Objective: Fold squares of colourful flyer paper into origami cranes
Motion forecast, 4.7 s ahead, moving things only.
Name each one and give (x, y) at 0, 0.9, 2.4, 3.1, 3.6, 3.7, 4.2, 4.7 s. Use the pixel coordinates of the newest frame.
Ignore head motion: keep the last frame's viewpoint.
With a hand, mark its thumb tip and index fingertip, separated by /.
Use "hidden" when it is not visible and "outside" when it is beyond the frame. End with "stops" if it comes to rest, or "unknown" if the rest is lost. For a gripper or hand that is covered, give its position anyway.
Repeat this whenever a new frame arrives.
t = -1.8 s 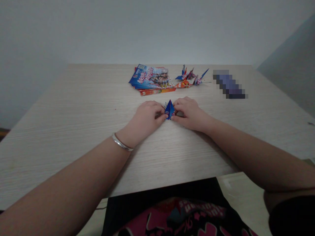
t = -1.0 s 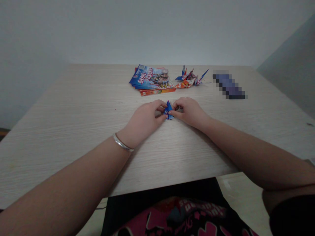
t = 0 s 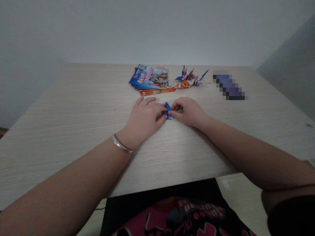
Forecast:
partly folded blue paper crane: (168, 111) (167, 111) (167, 110) (169, 110) (174, 108) (174, 108) (170, 109) (170, 109)
left hand: (165, 116)/(166, 112) (165, 116)/(168, 114) (165, 116)/(162, 104) (167, 118)/(171, 97) (169, 115)/(171, 114) (169, 116)/(171, 115) (169, 117)/(165, 118) (167, 116)/(166, 116)
right hand: (168, 112)/(171, 113) (167, 115)/(171, 112) (169, 115)/(172, 112) (171, 115)/(169, 109) (173, 113)/(174, 113) (172, 113)/(174, 112) (172, 116)/(174, 116) (169, 119)/(174, 114)

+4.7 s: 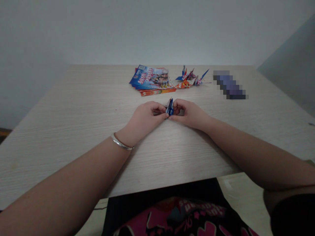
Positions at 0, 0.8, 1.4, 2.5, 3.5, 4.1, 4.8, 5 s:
partly folded blue paper crane: (170, 108) (169, 110) (168, 109) (168, 108) (168, 116) stops
left hand: (167, 115)/(167, 115) (168, 115)/(166, 110) (162, 115)/(167, 111) (165, 112)/(165, 115) (167, 117)/(166, 117) (165, 123)/(165, 116) (165, 119)/(163, 107) (165, 119)/(165, 114)
right hand: (170, 119)/(174, 113) (170, 116)/(173, 115) (172, 114)/(171, 116) (169, 117)/(169, 107) (169, 118)/(170, 117) (169, 121)/(170, 113) (169, 121)/(166, 109) (168, 121)/(166, 110)

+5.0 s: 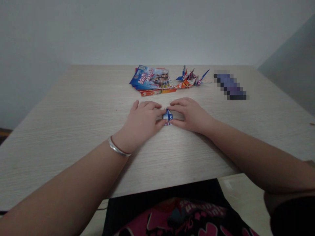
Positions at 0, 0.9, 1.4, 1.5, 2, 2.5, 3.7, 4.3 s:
partly folded blue paper crane: (168, 117) (168, 114) (167, 110) (168, 110) (169, 110) (171, 111) (170, 119) (171, 122)
left hand: (165, 120)/(165, 115) (166, 118)/(164, 107) (168, 116)/(167, 105) (168, 116)/(167, 109) (168, 113)/(167, 109) (172, 117)/(174, 109) (172, 119)/(168, 120) (175, 122)/(170, 120)
right hand: (168, 122)/(166, 111) (169, 123)/(168, 112) (170, 120)/(170, 109) (170, 121)/(170, 111) (174, 114)/(173, 112) (171, 116)/(173, 112) (173, 120)/(172, 109) (175, 120)/(175, 113)

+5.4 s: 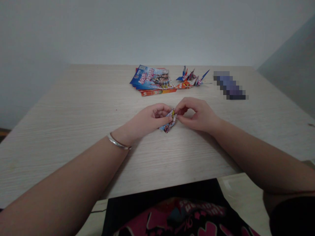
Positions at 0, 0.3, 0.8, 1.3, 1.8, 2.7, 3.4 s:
partly folded blue paper crane: (169, 121) (169, 121) (169, 119) (167, 118) (166, 117) (165, 115) (166, 114)
left hand: (175, 120)/(173, 118) (175, 120)/(171, 121) (173, 117)/(169, 120) (173, 114)/(168, 119) (171, 113)/(168, 117) (169, 110)/(165, 117) (169, 109)/(163, 116)
right hand: (178, 117)/(176, 116) (177, 115)/(178, 117) (176, 113)/(176, 116) (174, 116)/(174, 117) (174, 115)/(174, 117) (169, 112)/(173, 114) (166, 119)/(171, 119)

